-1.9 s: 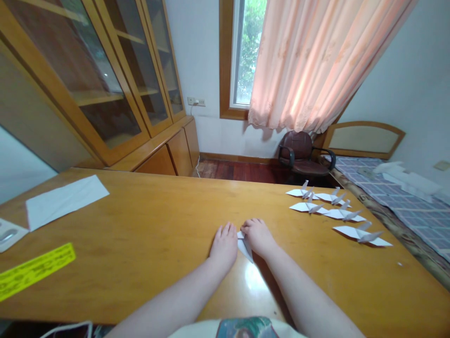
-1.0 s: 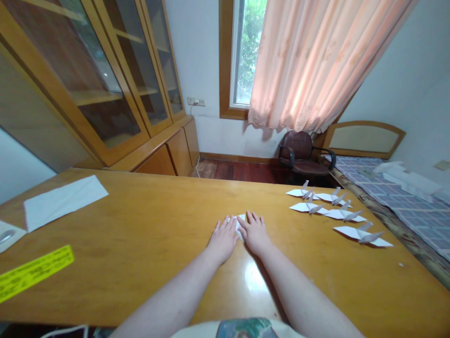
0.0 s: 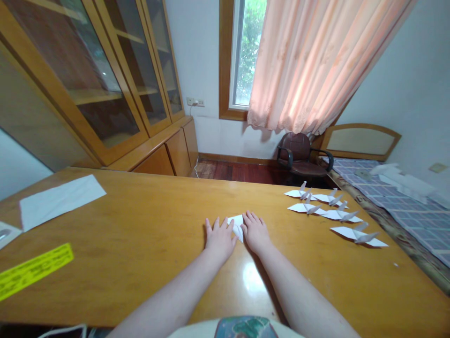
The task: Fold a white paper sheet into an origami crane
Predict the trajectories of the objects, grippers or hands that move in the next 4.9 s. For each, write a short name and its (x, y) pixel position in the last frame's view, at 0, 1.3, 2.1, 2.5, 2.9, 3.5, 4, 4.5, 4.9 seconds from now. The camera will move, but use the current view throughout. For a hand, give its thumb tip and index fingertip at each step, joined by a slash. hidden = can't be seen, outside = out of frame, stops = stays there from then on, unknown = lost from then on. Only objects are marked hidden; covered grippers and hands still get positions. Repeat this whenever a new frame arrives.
left hand: (238, 236)/(234, 221) (230, 228)/(228, 216) (230, 225)/(230, 219) (230, 231)/(233, 224) (238, 238)/(234, 223) (235, 236)/(233, 222) (234, 234)/(235, 225) (230, 233)/(237, 223) (226, 229)/(232, 222)
right hand: (242, 225)/(243, 214) (238, 229)/(236, 217) (236, 230)/(238, 216) (239, 230)/(239, 216) (247, 225)/(246, 211) (248, 224)/(244, 218) (243, 227)/(239, 220) (240, 232)/(238, 220) (241, 233)/(237, 223)

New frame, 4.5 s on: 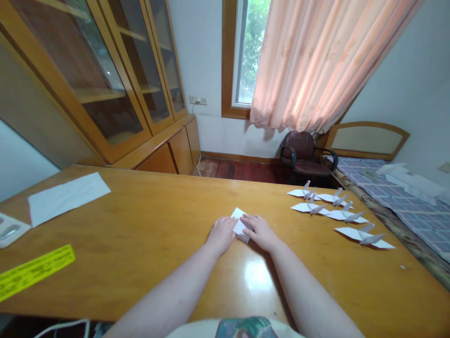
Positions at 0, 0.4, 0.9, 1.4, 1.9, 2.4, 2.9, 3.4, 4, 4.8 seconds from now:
left hand: (233, 232)/(239, 222) (229, 227)/(234, 221) (231, 222)/(230, 226) (230, 222)/(229, 224) (227, 218)/(231, 215) (230, 225)/(231, 212) (229, 225)/(229, 211) (230, 224)/(229, 212) (230, 224)/(229, 211) (243, 242)/(247, 221)
right hand: (242, 231)/(240, 219) (243, 232)/(239, 222) (250, 221)/(250, 225) (243, 225)/(244, 226) (242, 229)/(237, 223) (240, 228)/(237, 223) (239, 231)/(236, 224) (240, 235)/(238, 222) (245, 255)/(238, 221) (245, 242)/(240, 224)

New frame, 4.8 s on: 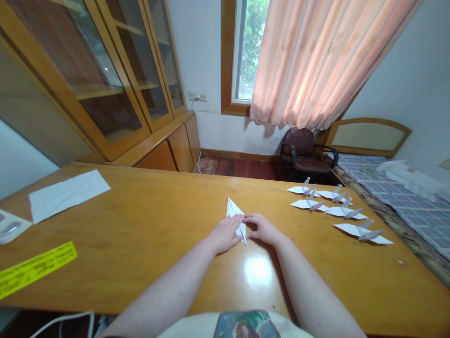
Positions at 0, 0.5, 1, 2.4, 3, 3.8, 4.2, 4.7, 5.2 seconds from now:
white origami paper: (237, 217) (237, 216) (237, 216) (236, 221) (243, 241) (245, 241) (245, 241) (245, 244) (249, 245)
left hand: (242, 238)/(246, 218) (242, 238)/(247, 219) (244, 236)/(246, 220) (232, 210)/(230, 203) (246, 217)/(247, 219) (247, 217)/(246, 221) stops
right hand: (245, 238)/(240, 221) (244, 239)/(241, 225) (242, 237)/(243, 226) (239, 238)/(239, 228) (250, 214)/(248, 219) stops

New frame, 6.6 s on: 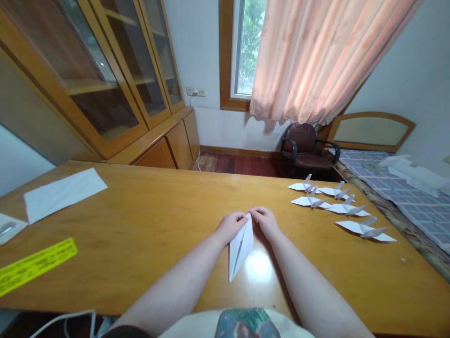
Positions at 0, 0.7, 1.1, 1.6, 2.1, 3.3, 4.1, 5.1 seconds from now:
white origami paper: (241, 244) (240, 229) (244, 218) (243, 215) (244, 215) (247, 211) (248, 219) (246, 216)
left hand: (248, 218)/(247, 224) (239, 208)/(240, 208) (242, 214)/(238, 199) (242, 210)/(239, 205) (243, 210)/(240, 210) (244, 213)/(241, 200) (243, 222)/(247, 213) (238, 220)/(244, 215)
right hand: (250, 211)/(250, 215) (244, 219)/(245, 221) (251, 210)/(251, 211) (250, 211)/(252, 205) (248, 213)/(248, 211) (251, 209)/(248, 213) (250, 217)/(250, 210) (254, 215)/(251, 216)

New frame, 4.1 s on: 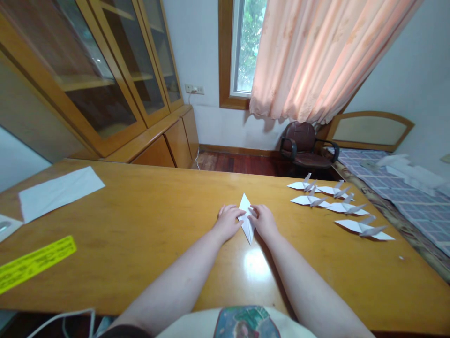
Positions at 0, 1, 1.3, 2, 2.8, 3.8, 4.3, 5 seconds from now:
white origami paper: (247, 218) (245, 215) (245, 208) (240, 208) (239, 209) (244, 221) (243, 221) (240, 220)
left hand: (243, 221)/(247, 212) (237, 219)/(244, 214) (241, 224)/(245, 213) (236, 217)/(238, 219) (235, 218)/(238, 210) (239, 221)/(242, 207) (236, 214)/(233, 212) (234, 211)/(231, 212)
right hand: (250, 216)/(249, 208) (253, 214)/(250, 215) (252, 212)/(254, 217) (248, 214)/(245, 212) (246, 219)/(244, 210) (253, 214)/(251, 209) (252, 211)/(250, 211) (250, 214)/(246, 215)

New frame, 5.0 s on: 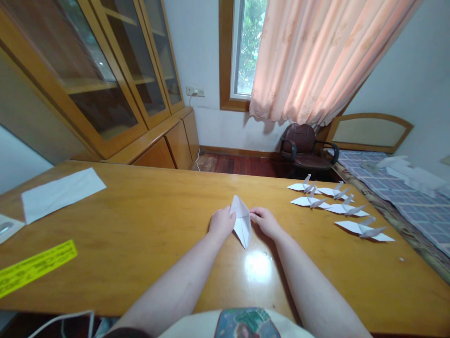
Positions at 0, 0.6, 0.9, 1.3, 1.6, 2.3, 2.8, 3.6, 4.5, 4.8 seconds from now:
white origami paper: (240, 221) (240, 220) (243, 220) (243, 221) (243, 222) (244, 222) (242, 223) (242, 222) (243, 233) (243, 234)
left hand: (234, 212)/(231, 213) (231, 212)/(238, 204) (234, 218)/(242, 207) (235, 219)/(239, 208) (236, 220)/(240, 214) (238, 220)/(238, 216) (239, 220)/(238, 212) (238, 212)/(241, 201) (237, 221)/(242, 209) (237, 222)/(242, 209)
right hand: (250, 215)/(246, 216) (250, 216)/(250, 218) (250, 216)/(251, 218) (249, 216)/(251, 218) (248, 217)/(249, 219) (247, 218)/(252, 217) (245, 218)/(242, 217) (243, 223)/(239, 211) (244, 218)/(245, 209) (244, 219)/(240, 210)

